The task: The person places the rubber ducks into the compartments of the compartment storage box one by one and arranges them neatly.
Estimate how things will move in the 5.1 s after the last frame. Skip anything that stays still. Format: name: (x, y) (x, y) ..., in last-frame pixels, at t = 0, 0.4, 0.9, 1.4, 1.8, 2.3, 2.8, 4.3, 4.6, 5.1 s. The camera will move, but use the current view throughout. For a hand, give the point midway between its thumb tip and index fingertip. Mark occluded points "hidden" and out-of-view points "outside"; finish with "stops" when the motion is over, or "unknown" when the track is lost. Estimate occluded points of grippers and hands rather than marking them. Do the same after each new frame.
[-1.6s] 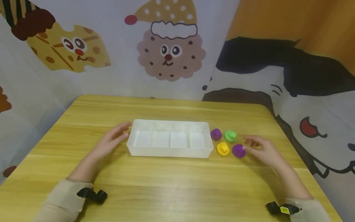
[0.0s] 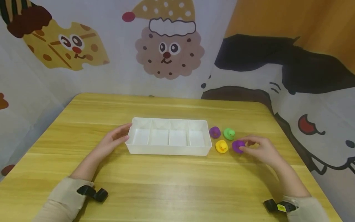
purple rubber duck: (239, 147) (239, 144) (233, 138) (223, 132) (213, 130) (195, 127) (178, 127) (145, 127) (143, 129) (142, 131)
right hand: (241, 145) (241, 142) (236, 137) (226, 131) (214, 128) (197, 126) (179, 127) (144, 126) (142, 127) (139, 130)

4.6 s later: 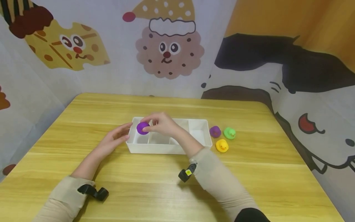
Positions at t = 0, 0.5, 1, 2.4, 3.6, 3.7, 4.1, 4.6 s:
right hand: (142, 126) (140, 129) (140, 131) (139, 133) (148, 126) (151, 126) (164, 128) (187, 133)

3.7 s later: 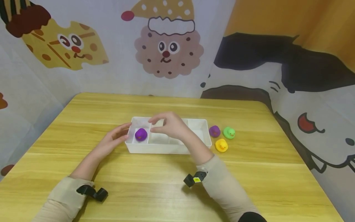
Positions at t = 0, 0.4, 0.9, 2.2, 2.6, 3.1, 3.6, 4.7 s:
right hand: (150, 126) (164, 128) (187, 133) (226, 142) (226, 144) (225, 144) (224, 144) (225, 140)

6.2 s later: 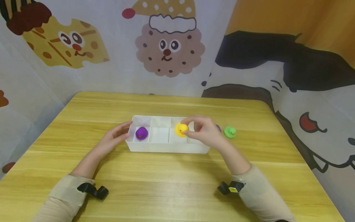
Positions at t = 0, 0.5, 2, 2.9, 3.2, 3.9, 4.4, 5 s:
yellow rubber duck: (181, 129) (169, 128) (161, 131) stops
right hand: (183, 129) (169, 127) (160, 129) (159, 132) (159, 133) (160, 130) (166, 126) (182, 123)

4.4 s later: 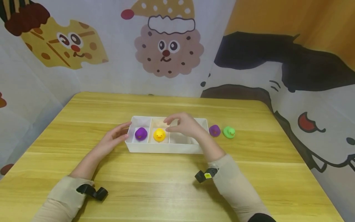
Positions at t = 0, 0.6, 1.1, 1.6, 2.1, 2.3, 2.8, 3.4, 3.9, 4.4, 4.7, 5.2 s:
green rubber duck: (229, 132) (229, 132) (229, 132) (229, 132) (229, 132) (229, 132) (229, 132) (229, 132) (230, 129) (229, 125) (225, 124) (214, 125)
right hand: (165, 126) (181, 124) (199, 124) (220, 125) (231, 125) (232, 126) (233, 129) (233, 130) (233, 127) (233, 124) (230, 122) (218, 123)

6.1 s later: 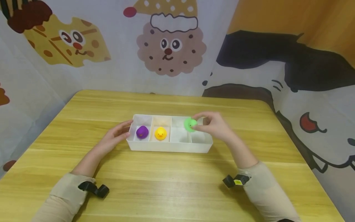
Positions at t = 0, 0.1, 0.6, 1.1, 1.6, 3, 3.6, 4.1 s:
green rubber duck: (191, 125) (188, 125) (181, 129) (181, 132) stops
right hand: (193, 124) (191, 125) (183, 129) (181, 130) (180, 132) (187, 126) (207, 122) (219, 121)

